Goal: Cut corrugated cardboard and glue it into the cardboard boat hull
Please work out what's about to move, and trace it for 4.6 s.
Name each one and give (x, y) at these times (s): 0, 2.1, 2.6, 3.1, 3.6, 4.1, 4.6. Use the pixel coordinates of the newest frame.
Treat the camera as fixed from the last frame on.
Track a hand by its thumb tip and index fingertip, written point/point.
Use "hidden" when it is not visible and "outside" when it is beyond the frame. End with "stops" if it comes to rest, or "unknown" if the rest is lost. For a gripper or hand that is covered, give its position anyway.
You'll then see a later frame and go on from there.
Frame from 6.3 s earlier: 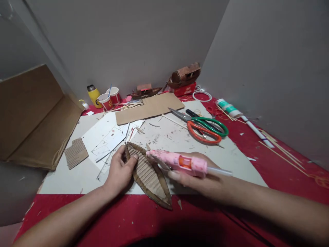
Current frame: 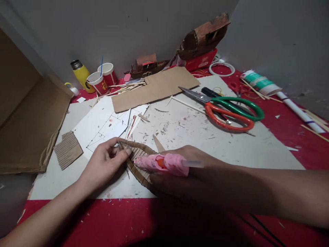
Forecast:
cardboard boat hull: (144, 172) (142, 168) (179, 246) (176, 221) (186, 233) (190, 230) (182, 222)
pink hot glue gun: (162, 163) hidden (253, 178) stops
left hand: (132, 149)/(130, 150) (113, 140)/(112, 144) (136, 198)/(132, 198) (160, 182)/(160, 171) (160, 181)/(165, 171) (171, 184)/(176, 169) (172, 183)/(169, 181)

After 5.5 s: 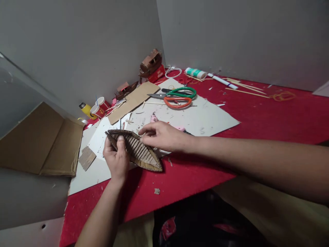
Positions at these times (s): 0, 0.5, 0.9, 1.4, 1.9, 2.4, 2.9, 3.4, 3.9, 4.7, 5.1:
cardboard boat hull: (135, 150) (138, 154) (135, 152) (137, 150) (133, 141) (135, 140) (132, 135) (133, 142) (119, 145) (130, 151) (127, 150)
left hand: (122, 136)/(123, 136) (133, 142)/(127, 138) (131, 141)/(126, 137) (133, 141)/(129, 136) (133, 141)/(129, 135) (138, 142)/(132, 134) (128, 139)/(128, 132) (118, 135)/(134, 129) (109, 136)/(124, 131) (119, 137)/(128, 131) (118, 137)/(126, 130)
right hand: (142, 141)/(138, 140) (143, 147)/(140, 152) (139, 145)/(138, 148) (141, 142)/(140, 147) (144, 144)/(141, 146) (145, 143)/(141, 144) (144, 141)/(141, 140) (138, 150)/(133, 149) (131, 142)/(136, 149) (134, 158)/(126, 147) (134, 153)/(124, 145)

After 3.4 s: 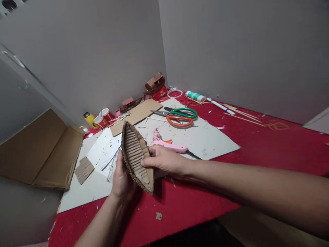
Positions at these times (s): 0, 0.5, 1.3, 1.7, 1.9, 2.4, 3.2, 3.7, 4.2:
cardboard boat hull: (137, 157) (123, 159) (134, 166) (131, 165) (132, 166) (141, 179) (111, 166) (109, 160) (122, 168)
left hand: (123, 148)/(139, 143) (113, 148)/(130, 145) (124, 150)/(133, 144) (123, 149)/(131, 143) (125, 151)/(132, 144) (131, 151)/(137, 144) (104, 147)/(121, 139) (99, 147)/(111, 138) (112, 147)/(125, 146)
right hand: (142, 166)/(138, 164) (136, 157)/(140, 164) (138, 175)/(130, 162) (139, 169)/(129, 159) (140, 162)/(132, 150) (137, 169)/(132, 157) (144, 155)/(145, 158) (147, 155)/(158, 168) (139, 189)/(129, 176)

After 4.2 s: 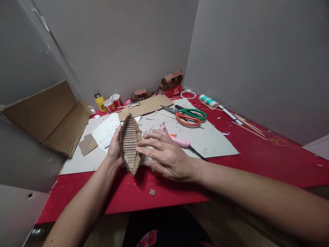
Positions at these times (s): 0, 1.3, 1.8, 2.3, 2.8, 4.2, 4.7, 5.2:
cardboard boat hull: (131, 144) (136, 150) (137, 150) (139, 152) (125, 139) (129, 136) (129, 136) (147, 109)
left hand: (122, 126)/(136, 127) (133, 131)/(141, 132) (134, 131)/(142, 134) (137, 133)/(145, 136) (115, 127)/(124, 126) (114, 129)/(114, 132) (107, 122)/(114, 125) (101, 125)/(98, 123)
right hand: (145, 162)/(137, 150) (142, 165)/(136, 163) (144, 172)/(136, 168) (143, 178)/(135, 174) (155, 136)/(158, 144) (151, 149)/(142, 148) (152, 141)/(148, 140) (167, 114)/(168, 115)

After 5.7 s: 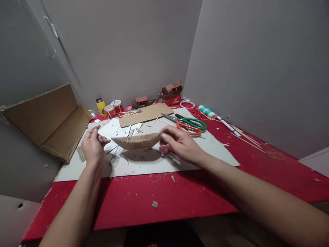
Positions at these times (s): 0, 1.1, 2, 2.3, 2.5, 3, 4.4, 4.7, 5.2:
cardboard boat hull: (137, 141) (152, 164) (131, 160) (131, 160) (131, 160) (131, 160) (116, 137) (120, 146) (130, 152)
left hand: (99, 129)/(99, 127) (151, 154)/(156, 153) (113, 127)/(119, 136) (118, 130)/(121, 129) (114, 128)/(115, 135) (114, 126)/(116, 144) (106, 127)/(123, 129) (111, 128)/(125, 126) (120, 132)/(132, 129)
right hand: (160, 135)/(161, 137) (166, 137)/(153, 134) (160, 146)/(165, 156) (157, 153)/(158, 157) (155, 157)/(159, 165) (152, 161)/(158, 170) (117, 158)/(119, 158) (132, 132)/(130, 127) (135, 138)/(132, 143)

